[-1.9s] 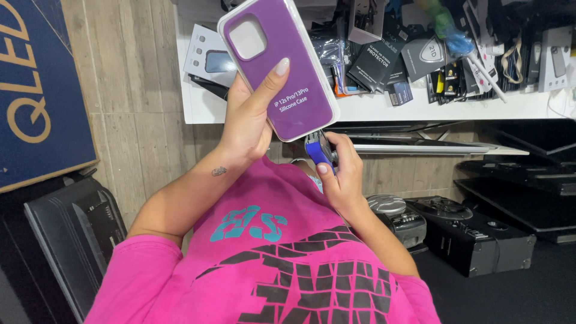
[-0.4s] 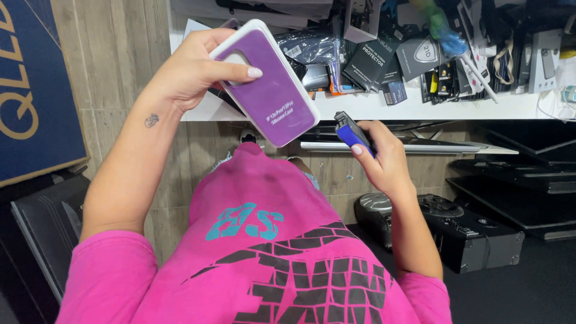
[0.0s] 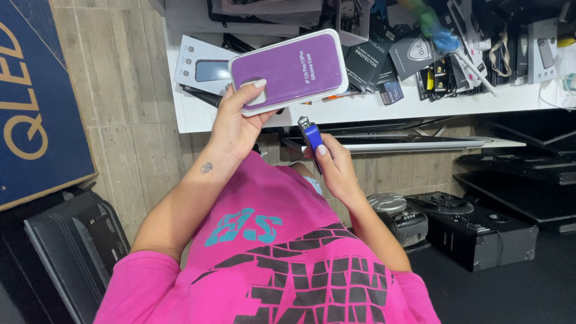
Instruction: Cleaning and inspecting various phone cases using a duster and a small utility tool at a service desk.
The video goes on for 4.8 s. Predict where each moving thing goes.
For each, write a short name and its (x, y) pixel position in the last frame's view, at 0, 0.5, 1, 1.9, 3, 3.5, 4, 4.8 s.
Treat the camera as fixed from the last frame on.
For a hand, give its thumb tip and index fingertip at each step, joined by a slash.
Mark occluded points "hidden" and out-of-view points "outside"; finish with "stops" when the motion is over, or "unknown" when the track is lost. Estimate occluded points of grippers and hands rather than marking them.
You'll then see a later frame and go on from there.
purple phone case in packaging: (288, 72) (310, 86) (328, 90) (320, 87) (323, 77) (332, 88) (336, 96) (311, 64)
blue and gray stapler: (311, 142) (336, 142) (340, 144) (350, 133) (323, 155) (325, 159) (333, 160) (329, 150)
left hand: (261, 84)/(255, 72) (289, 99)/(276, 78) (302, 107)/(290, 76) (298, 114)/(297, 84) (300, 113)/(299, 82) (308, 127)/(311, 92) (310, 132)/(316, 99) (289, 99)/(287, 72)
right hand: (323, 145)/(308, 143) (349, 144)/(323, 132) (357, 150)/(328, 130) (356, 140)/(341, 128) (333, 162)/(315, 155) (335, 171)/(320, 145) (343, 173)/(324, 157) (337, 158)/(322, 153)

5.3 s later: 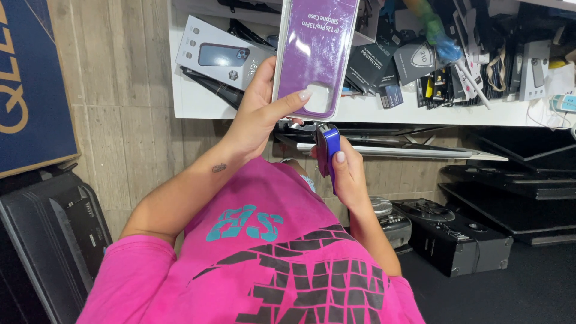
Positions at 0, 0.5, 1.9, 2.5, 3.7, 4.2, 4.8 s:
purple phone case in packaging: (315, 50) (335, 54) (287, 22) (218, 30) (186, 119) (266, 121) (266, 195)
blue and gray stapler: (328, 151) (341, 155) (343, 143) (354, 36) outside hidden hidden
left hand: (307, 94)/(296, 66) (322, 108)/(308, 72) (285, 75)/(275, 47) (235, 98)/(214, 58) (162, 66)/(166, 52) (202, 79)/(230, 67) (253, 157)/(251, 161)
right hand: (341, 152)/(318, 149) (350, 160)/(321, 150) (349, 139)/(319, 133) (327, 38)/(321, 37) outside (297, 122)/(279, 106) (310, 180)/(285, 170)

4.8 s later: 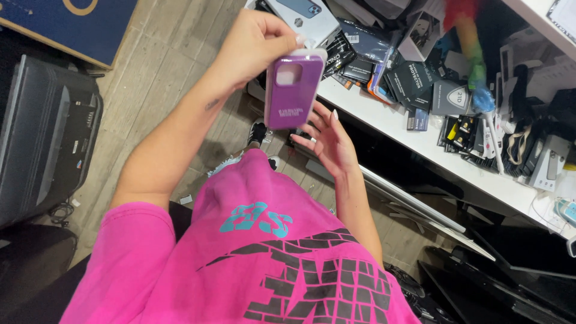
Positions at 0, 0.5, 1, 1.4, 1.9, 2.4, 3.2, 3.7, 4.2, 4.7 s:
purple phone case in packaging: (293, 90) (254, 53) (256, 118) (216, 96) (79, 0) outside outside outside outside outside
left hand: (303, 38)/(298, 45) outside (229, 38)/(232, 57) (206, 8)/(208, 30) outside outside outside outside outside unknown
right hand: (332, 114)/(310, 104) (317, 138)/(287, 141) (304, 134)/(272, 141) (271, 100)/(237, 112) (155, 42)/(134, 36) outside outside outside outside outside

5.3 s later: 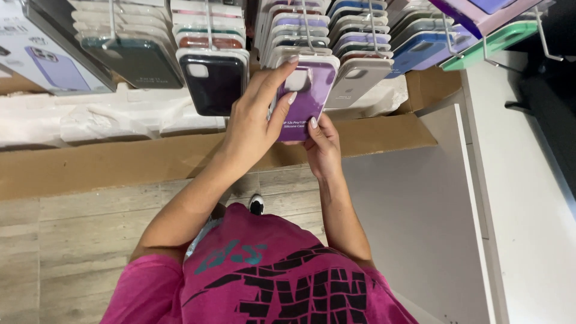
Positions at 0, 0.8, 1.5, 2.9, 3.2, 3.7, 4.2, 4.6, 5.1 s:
purple phone case in packaging: (304, 99) (300, 80) (302, 82) hidden hidden hidden hidden hidden hidden
left hand: (291, 94)/(296, 62) (289, 91)/(277, 69) (301, 137)/(290, 122) outside outside outside outside outside outside
right hand: (311, 120)/(303, 107) (295, 105)/(307, 103) (288, 141)/(287, 139) outside outside outside outside outside outside

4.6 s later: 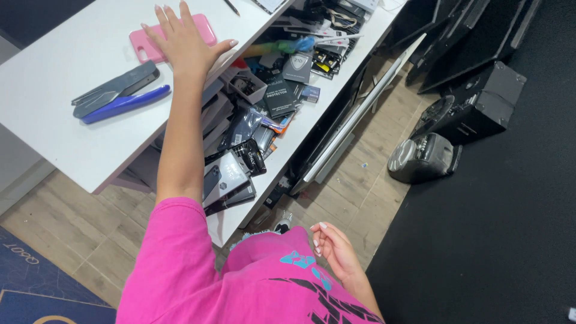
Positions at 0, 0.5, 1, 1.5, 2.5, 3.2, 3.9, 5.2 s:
pink phone case in packaging: (171, 39) (212, 57) (341, 100) (299, 162) (257, 189) (285, 184) (342, 162) (351, 153)
rainbow feather duster: (288, 46) (288, 46) (288, 46) (288, 46) (295, 48) (294, 48) (401, 86) (418, 69)
left hand: (236, 42)/(180, 2) (231, 74)/(241, 39) (364, 112)/(368, 105) (281, 193)/(273, 166) (230, 191)/(256, 167) (260, 191)/(275, 164) (323, 164)/(335, 139) (339, 158)/(342, 135)
right hand: (321, 226)/(311, 232) (332, 164)/(326, 171) (372, 109)/(346, 115) (333, 166)/(316, 168) (284, 64)/(282, 50) (305, 50)/(300, 42) (436, 84)/(406, 90) (469, 55)/(429, 72)

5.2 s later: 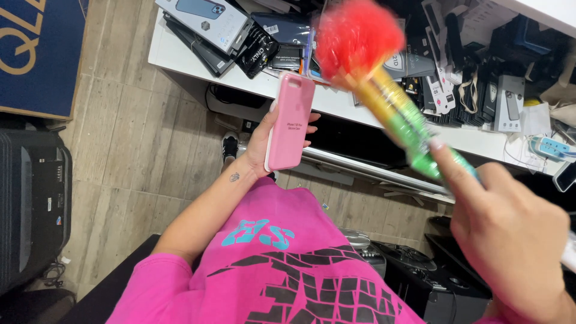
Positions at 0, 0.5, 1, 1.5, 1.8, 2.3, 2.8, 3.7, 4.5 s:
pink phone case in packaging: (290, 122) (253, 87) (274, 89) (292, 105) (292, 129) (307, 101) (297, 112) (281, 128) (289, 118)
rainbow feather duster: (430, 158) (391, 196) (401, 190) (399, 189) (432, 162) (437, 187) (444, 194) (452, 192) (465, 185)
left hand: (274, 104)/(310, 105) (258, 90)/(257, 60) (269, 90)/(286, 67) (261, 83)/(312, 97) (269, 99)/(318, 115) (287, 141)/(305, 95) (298, 155)/(305, 98) (295, 132)/(303, 98) (293, 129)/(302, 96)
right hand: (471, 196)/(426, 153) (414, 223)/(391, 190) (420, 216)/(394, 184) (438, 218)/(398, 180) (458, 201)/(418, 157) (472, 211)/(437, 175) (486, 221)/(442, 182) (482, 218)/(442, 179) (486, 213)/(460, 171)

